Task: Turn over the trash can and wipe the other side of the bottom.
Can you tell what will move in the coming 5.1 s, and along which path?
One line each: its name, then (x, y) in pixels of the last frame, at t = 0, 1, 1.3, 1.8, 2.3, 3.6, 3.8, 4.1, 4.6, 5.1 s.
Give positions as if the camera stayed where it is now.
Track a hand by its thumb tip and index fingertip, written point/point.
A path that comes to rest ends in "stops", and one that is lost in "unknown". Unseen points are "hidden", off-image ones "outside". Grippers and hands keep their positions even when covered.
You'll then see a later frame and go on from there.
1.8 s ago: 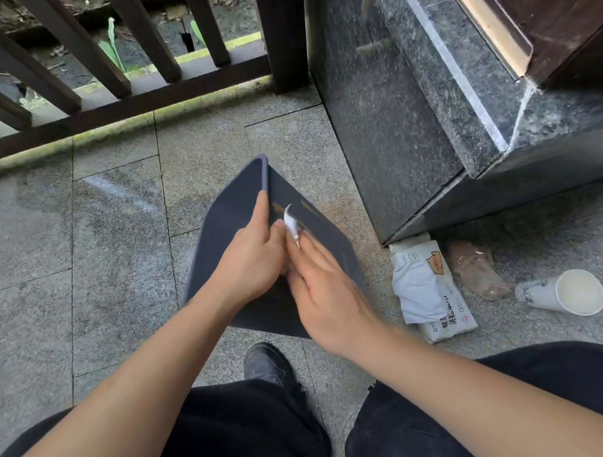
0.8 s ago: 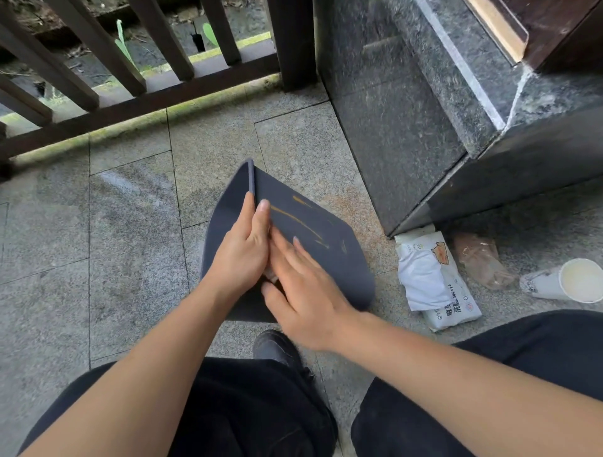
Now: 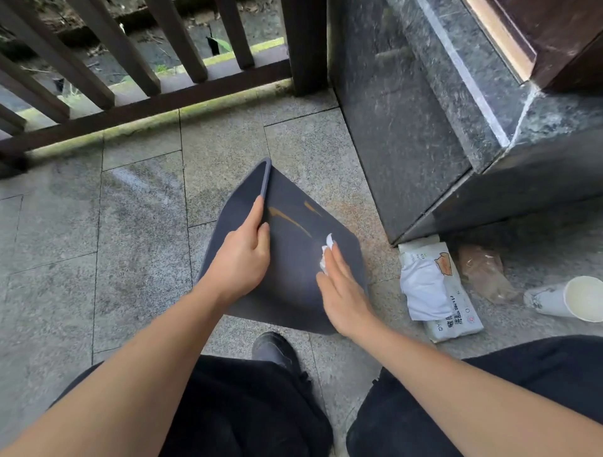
crumpled white wet wipe: (326, 253) (266, 201) (310, 230) (282, 202) (257, 228) (282, 276) (304, 298) (306, 291) (310, 281) (350, 275)
left hand: (265, 223)/(262, 191) (268, 227)/(263, 194) (254, 228)/(246, 201) (260, 224)/(255, 200) (245, 233)/(247, 205) (276, 209)/(266, 187) (284, 222)/(279, 188) (290, 217)/(276, 173) (306, 210)/(310, 171) (304, 206)/(305, 172)
right hand: (321, 270)/(325, 238) (277, 232)/(265, 203) (320, 245)/(305, 219) (299, 224)/(280, 190) (274, 249)/(269, 210) (301, 290)/(280, 258) (318, 311)/(314, 273) (313, 300)/(321, 261) (314, 290)/(318, 254) (348, 276)/(346, 271)

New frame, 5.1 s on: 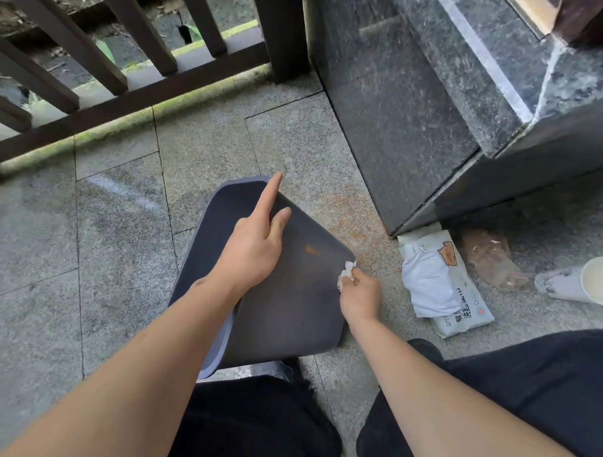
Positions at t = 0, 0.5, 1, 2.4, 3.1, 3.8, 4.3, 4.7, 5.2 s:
gray plastic trash can: (269, 281) (270, 277) (267, 288) (267, 288) (262, 289) (270, 292) (268, 298) (284, 289) (274, 293)
crumpled white wet wipe: (347, 275) (309, 250) (326, 247) (339, 252) (323, 235) (345, 265) (356, 216) (377, 227) (375, 234)
left hand: (286, 208)/(284, 169) (288, 198)/(284, 163) (244, 207)/(234, 174) (248, 207)/(241, 180) (248, 208)/(241, 181) (250, 174)/(252, 185) (237, 200)/(241, 174) (262, 264)/(262, 203) (201, 250)/(171, 237)
right hand: (345, 277)/(342, 270) (310, 259)/(310, 236) (328, 253)/(328, 236) (344, 275)/(347, 246) (332, 257)/(330, 227) (361, 263)/(350, 277) (380, 213)/(360, 217) (405, 229)/(382, 233) (393, 236)/(375, 242)

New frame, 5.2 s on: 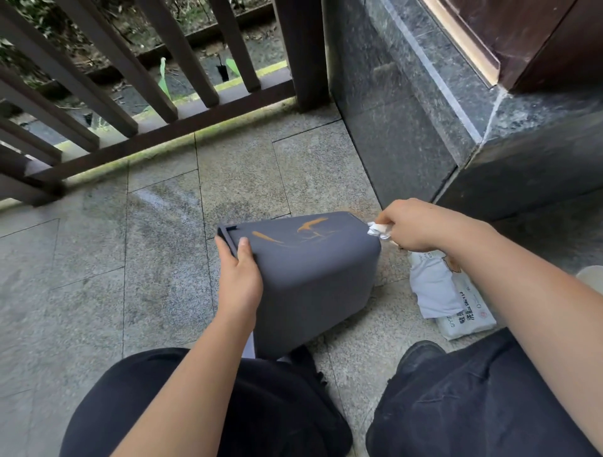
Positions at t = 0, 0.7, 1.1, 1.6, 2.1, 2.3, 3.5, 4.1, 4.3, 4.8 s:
gray plastic trash can: (297, 278) (307, 259) (297, 262) hidden hidden hidden (297, 261) (294, 257) stops
crumpled white wet wipe: (380, 231) (379, 229) (385, 242) (372, 229) (372, 232) (352, 228) (304, 238) (321, 223) (353, 212) (323, 209)
left hand: (242, 238)/(218, 229) (282, 243)/(269, 205) (276, 232)/(251, 199) unknown
right hand: (394, 232)/(381, 238) (393, 229)/(376, 229) (396, 244)/(390, 245) (367, 254)/(355, 234) (389, 251)/(372, 228) (365, 242)/(350, 218) (330, 267)/(301, 235) (337, 246)/(310, 216) (370, 233)/(353, 208) (344, 229)/(317, 202)

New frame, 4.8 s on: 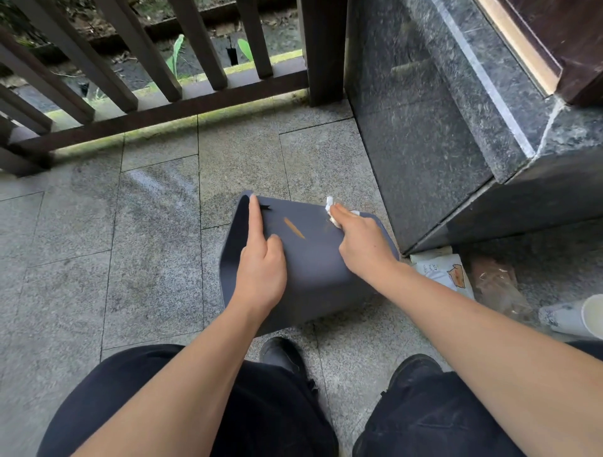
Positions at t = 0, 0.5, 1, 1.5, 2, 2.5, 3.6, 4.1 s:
crumpled white wet wipe: (334, 211) (328, 224) (367, 217) (315, 201) (354, 215) (284, 220) (305, 218) (310, 214)
right hand: (354, 235)/(328, 204) (355, 262)/(323, 227) (381, 252)/(362, 220) (341, 233)/(315, 200) (361, 234)/(351, 205) (310, 248)/(295, 196) (314, 230)/(301, 215) (313, 224)/(317, 224)

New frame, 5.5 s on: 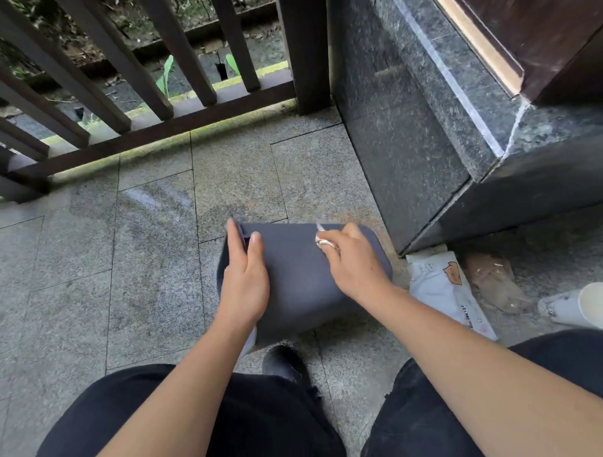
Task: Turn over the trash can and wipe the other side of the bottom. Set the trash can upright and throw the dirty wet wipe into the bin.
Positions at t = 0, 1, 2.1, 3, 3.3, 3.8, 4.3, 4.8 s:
gray plastic trash can: (294, 278) (302, 281) (304, 298) (304, 297) (309, 272) (287, 158) (299, 139) (311, 140)
crumpled white wet wipe: (324, 239) (313, 244) (341, 257) (333, 279) (370, 223) (382, 211) stops
left hand: (253, 233)/(231, 215) (235, 217)/(219, 198) (287, 275)/(280, 228) (305, 274)/(282, 219) (304, 240)/(310, 190) (323, 156)/(337, 113) (370, 137)/(354, 101) (332, 176)/(318, 148)
right hand: (324, 243)/(317, 238) (329, 254)/(318, 239) (350, 253)/(346, 248) (317, 262)/(318, 259) (367, 211)/(363, 211) (390, 207)/(380, 205) (387, 206)/(380, 200) (394, 204)/(385, 205)

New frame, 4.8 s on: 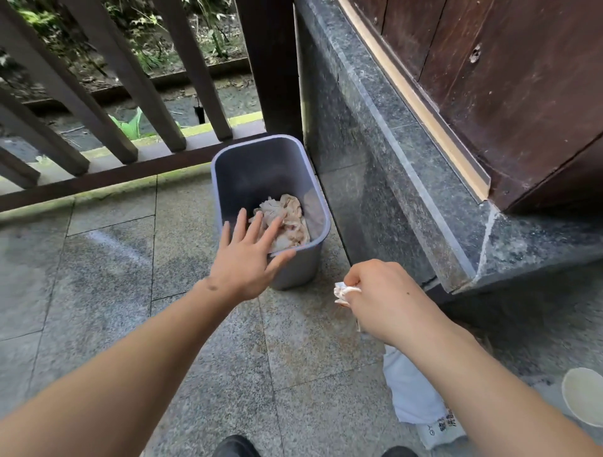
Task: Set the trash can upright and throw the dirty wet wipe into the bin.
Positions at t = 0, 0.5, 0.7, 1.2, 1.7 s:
gray plastic trash can: (270, 207) (270, 209) (277, 214) (281, 217) (278, 208)
crumpled white wet wipe: (345, 294) (335, 301) (333, 300) (322, 278) (270, 220)
left hand: (291, 249)/(279, 214) (237, 248)/(230, 221) (242, 252)/(238, 227) (250, 249)/(233, 224) (250, 256)/(235, 228)
right hand: (357, 292)/(347, 290) (341, 297)/(331, 290) (342, 299)/(333, 298) (322, 265)/(316, 262) (284, 234)/(274, 207)

